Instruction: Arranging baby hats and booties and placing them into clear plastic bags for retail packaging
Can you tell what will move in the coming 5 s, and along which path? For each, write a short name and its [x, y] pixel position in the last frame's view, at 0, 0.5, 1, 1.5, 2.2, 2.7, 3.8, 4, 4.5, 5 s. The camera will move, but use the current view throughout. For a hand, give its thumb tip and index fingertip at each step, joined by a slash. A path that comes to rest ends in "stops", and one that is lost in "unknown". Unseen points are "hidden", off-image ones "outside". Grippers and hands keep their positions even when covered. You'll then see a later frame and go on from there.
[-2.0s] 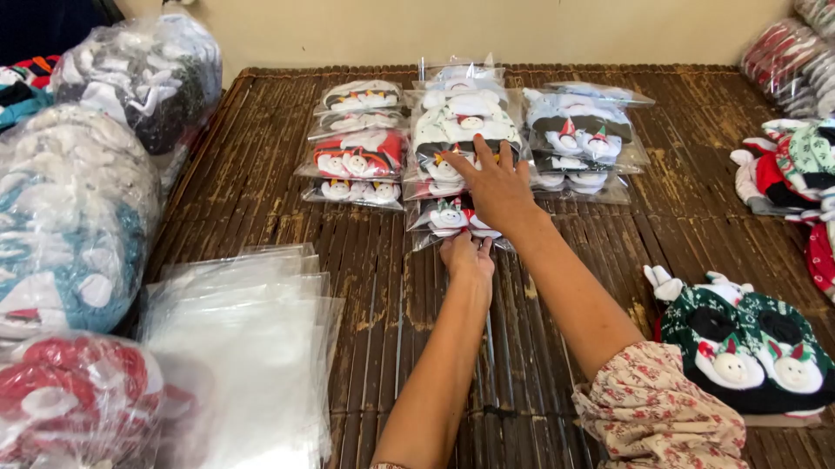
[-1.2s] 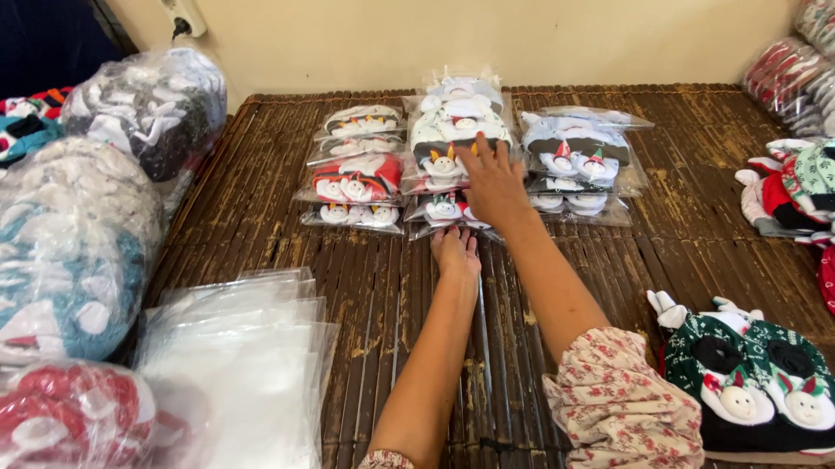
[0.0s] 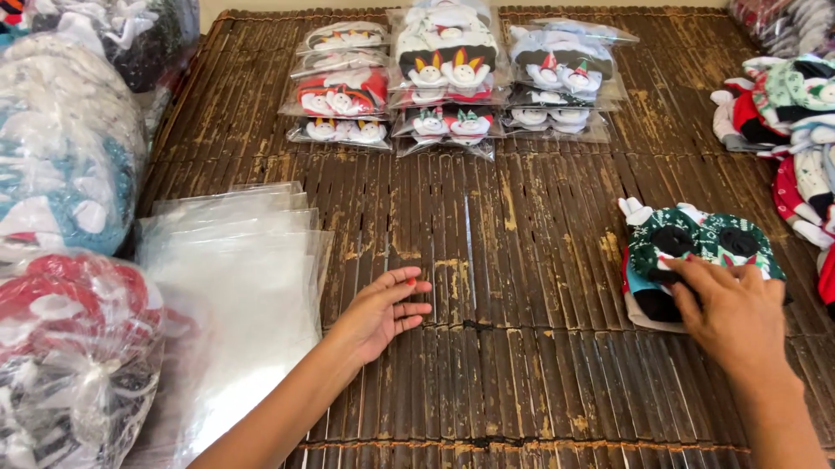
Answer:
green patterned baby hat: [702, 254] [479, 303] [479, 316] [482, 310] [470, 316] [472, 307] [491, 280] [484, 284] stops
green bootie with bunny face: [673, 251] [456, 311] [448, 322] [446, 316] [465, 296] [512, 286] [470, 329] [471, 329] [463, 343] [471, 350]
green bootie with bunny face: [741, 251] [507, 297] [505, 309] [558, 282] stops
left hand: [412, 284]/[419, 271] [437, 277]/[456, 288] [448, 312]/[417, 260] [420, 302]/[412, 257] [426, 291]/[427, 277] [454, 335]/[450, 333] [444, 315]/[453, 297] [435, 328]/[444, 316] [440, 332]/[446, 320] [442, 338]/[458, 340]
right hand: [672, 289]/[672, 259] [494, 327]/[478, 319] [523, 311]/[541, 298] [591, 269]/[591, 261] [495, 313]/[480, 301] [552, 278]/[541, 263] [479, 348]/[479, 316] [483, 347]/[473, 323] [470, 360]/[473, 337] [499, 356]/[499, 350]

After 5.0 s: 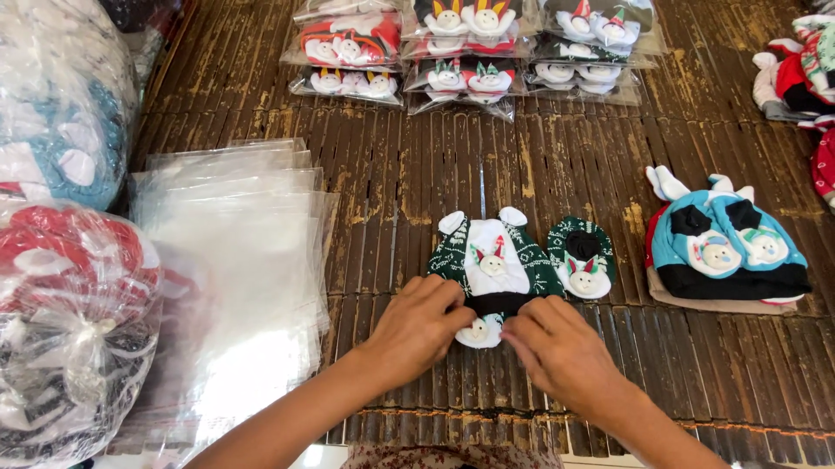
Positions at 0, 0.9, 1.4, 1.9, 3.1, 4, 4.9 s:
green bootie with bunny face: [582, 259] [582, 259] [582, 259] [582, 259] [581, 252] [550, 279] [518, 322]
left hand: [448, 314]/[465, 317] [465, 327]/[461, 321] [452, 326]/[467, 315] [457, 317]/[463, 318] [455, 295]/[477, 263] [512, 293]/[516, 291] [494, 317]/[523, 288]
right hand: [507, 335]/[508, 329] [493, 329]/[493, 323] [499, 323]/[502, 304] [489, 330]/[487, 325] [592, 287]/[586, 272] [574, 315]/[570, 275] [520, 350]/[528, 306]

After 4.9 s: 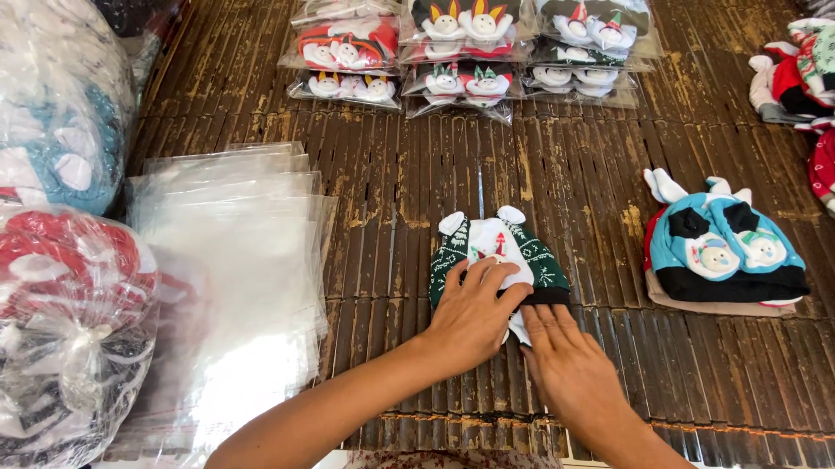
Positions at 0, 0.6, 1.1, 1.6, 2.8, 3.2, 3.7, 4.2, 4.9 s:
green bootie with bunny face: [521, 323] [541, 325] [536, 328] [537, 331] [520, 330] hidden hidden hidden hidden
left hand: [495, 319]/[524, 289] [500, 317]/[529, 292] [504, 319]/[522, 311] [510, 313]/[527, 310] [473, 305]/[475, 309] [460, 315]/[461, 311] [457, 319]/[463, 318] [466, 321]/[471, 300] [458, 307]/[477, 280]
right hand: [522, 351]/[530, 307] [566, 319]/[568, 305] [558, 330]/[544, 310] [561, 335]/[560, 326] [520, 320]/[517, 312] [508, 321]/[506, 317] [508, 317]/[499, 318] [503, 318]/[495, 316] [498, 305]/[496, 300]

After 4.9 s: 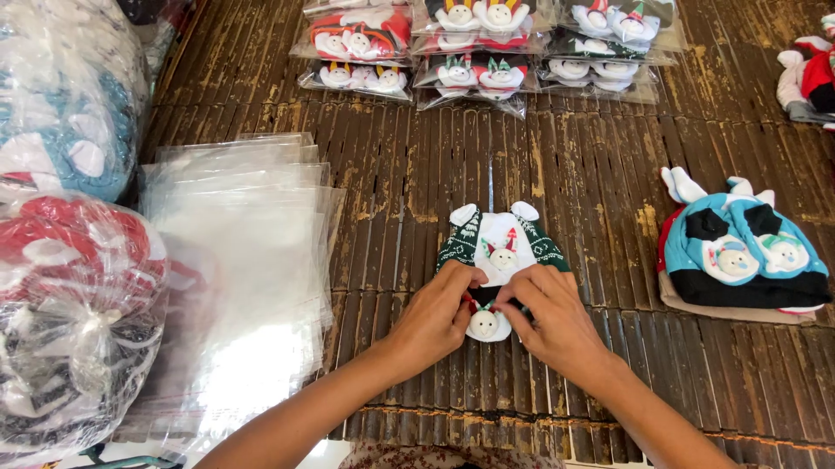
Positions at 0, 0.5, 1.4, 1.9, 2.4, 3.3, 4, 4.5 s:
clear plastic bag: [248, 293] [248, 293] [248, 293] [250, 294] [270, 312] [486, 212] [484, 197] [477, 198]
left hand: [464, 304]/[484, 278] [464, 302]/[482, 271] [428, 319]/[432, 265] [268, 304]/[257, 299] [278, 263]/[270, 257] [468, 261]/[478, 251] [479, 263]/[476, 266] [477, 260]/[477, 262]

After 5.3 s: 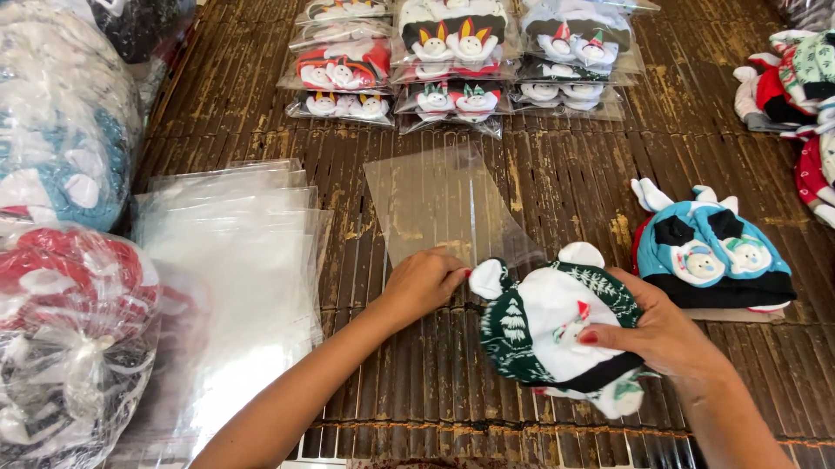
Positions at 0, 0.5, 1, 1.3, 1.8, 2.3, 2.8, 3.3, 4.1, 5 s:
green patterned baby hat: [561, 326] [490, 301] [496, 304] [503, 296] [503, 297] [497, 283] [486, 281] [473, 264] [460, 262] [458, 247]
green bootie with bunny face: [561, 390] [497, 359] [493, 365] [490, 363] [499, 359] [502, 350] [497, 341] [499, 329] [490, 327] [444, 305]
green bootie with bunny face: [617, 393] [545, 351] [547, 350] [548, 350] [549, 349] [548, 326] [531, 305] [527, 302] [521, 291] [493, 300]
left hand: [459, 277]/[461, 280] [460, 282]/[465, 279] [452, 274]/[486, 246] [487, 299]/[514, 275] [452, 313]/[486, 263] [492, 306]/[487, 273] [469, 285]/[484, 246] [484, 303]/[517, 262] [489, 324]/[518, 282] [403, 308]/[432, 266]
right hand: [586, 337]/[581, 278] [495, 299]/[512, 243] [471, 311]/[469, 283] [466, 316]/[465, 285] [573, 307]/[587, 299] [541, 286]/[545, 282] [508, 289]/[517, 267] [517, 278]/[521, 262] [529, 316]/[519, 272] [536, 288]/[519, 267]

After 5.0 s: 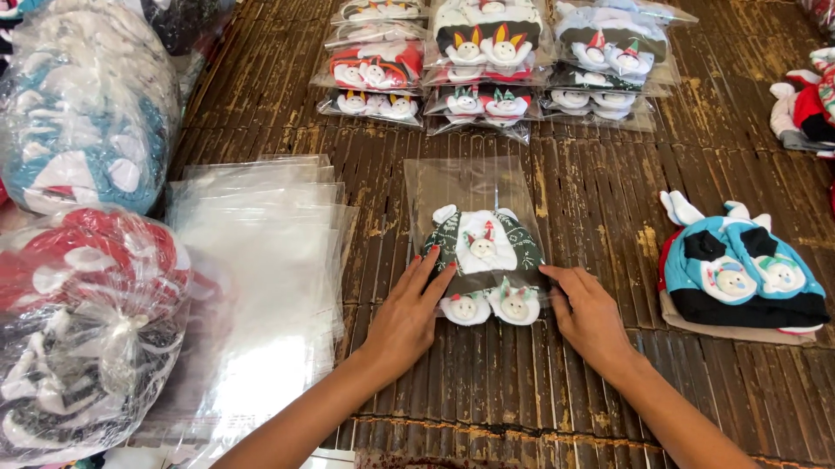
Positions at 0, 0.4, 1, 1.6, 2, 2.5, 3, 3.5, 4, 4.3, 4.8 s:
green patterned baby hat: [483, 249] [482, 245] [504, 255] stops
green bootie with bunny face: [465, 306] [464, 300] [479, 312] [472, 313] [473, 311] [470, 310] [471, 311] [465, 310] [467, 309] [478, 307] [488, 310]
green bootie with bunny face: [515, 304] [513, 299] [529, 316] [534, 312] [529, 307] [524, 301] [529, 308] [534, 316] [526, 308] stops
clear plastic bag: [476, 228] [472, 225] [499, 237] stops
left hand: [423, 308]/[453, 267] [433, 303]/[451, 262] [455, 316]/[473, 269] [464, 296]/[463, 260] [458, 297]/[461, 260] [451, 299]/[458, 257] [447, 301]/[458, 257] [447, 298]/[456, 256] [445, 304]/[459, 257] [457, 304]/[470, 262] [465, 322]/[488, 281]
right hand: [557, 294]/[540, 272] [554, 292]/[541, 265] [585, 332]/[580, 303] [470, 356]/[484, 305] [475, 344]/[493, 288] [475, 346]/[481, 307] [471, 343]/[484, 287] [460, 350]/[467, 298] [465, 347]/[476, 284] [489, 382]/[506, 315] [492, 381]/[503, 318]

